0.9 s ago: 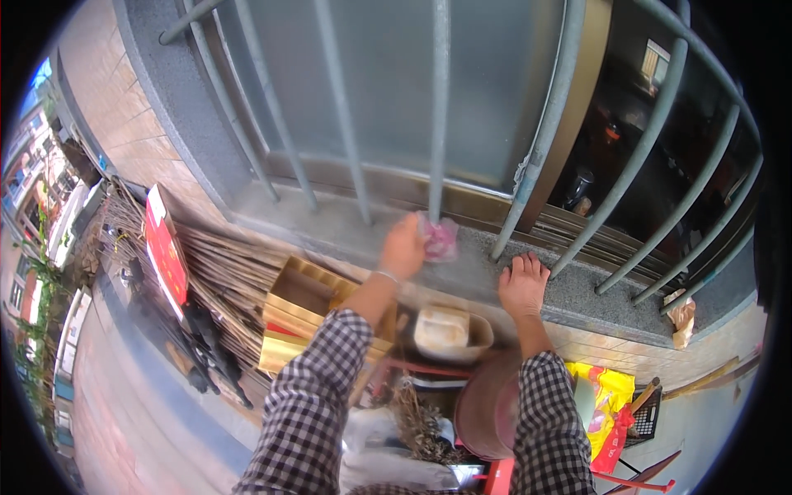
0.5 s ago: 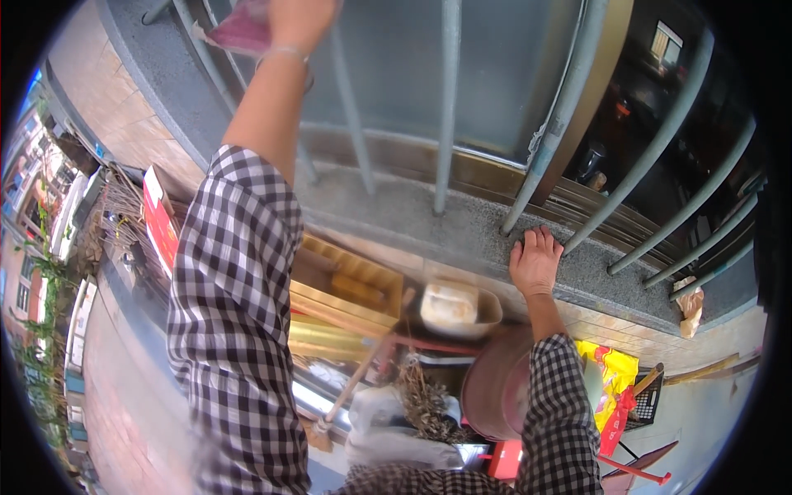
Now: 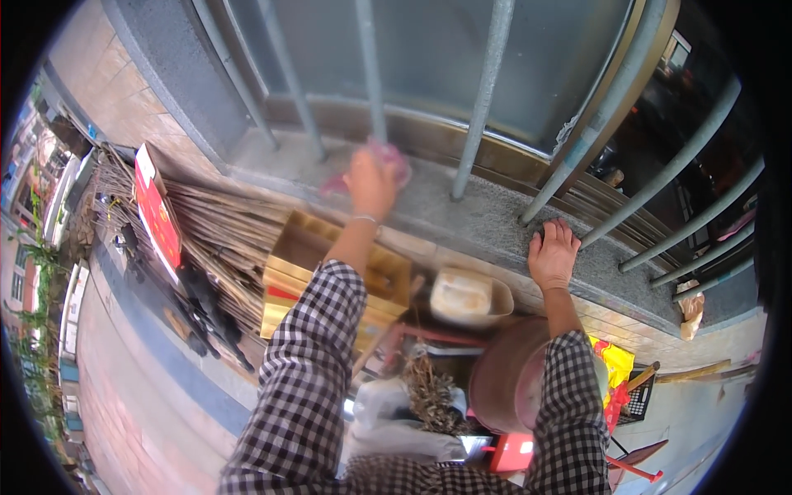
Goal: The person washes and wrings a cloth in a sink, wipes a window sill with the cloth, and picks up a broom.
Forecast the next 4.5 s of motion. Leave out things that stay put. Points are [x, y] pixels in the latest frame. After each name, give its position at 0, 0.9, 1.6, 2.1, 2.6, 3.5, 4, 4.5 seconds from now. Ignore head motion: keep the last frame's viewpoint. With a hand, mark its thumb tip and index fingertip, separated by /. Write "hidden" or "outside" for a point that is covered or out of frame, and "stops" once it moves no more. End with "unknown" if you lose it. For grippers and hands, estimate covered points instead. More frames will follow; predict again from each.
pink cloth: [381, 168] [494, 231] stops
wooden-handled broom: [364, 359] [364, 359] [364, 359] [364, 359] [352, 376] [342, 402] [292, 441] [258, 320]
left hand: [392, 155]/[373, 143] [507, 248]/[508, 222] unknown

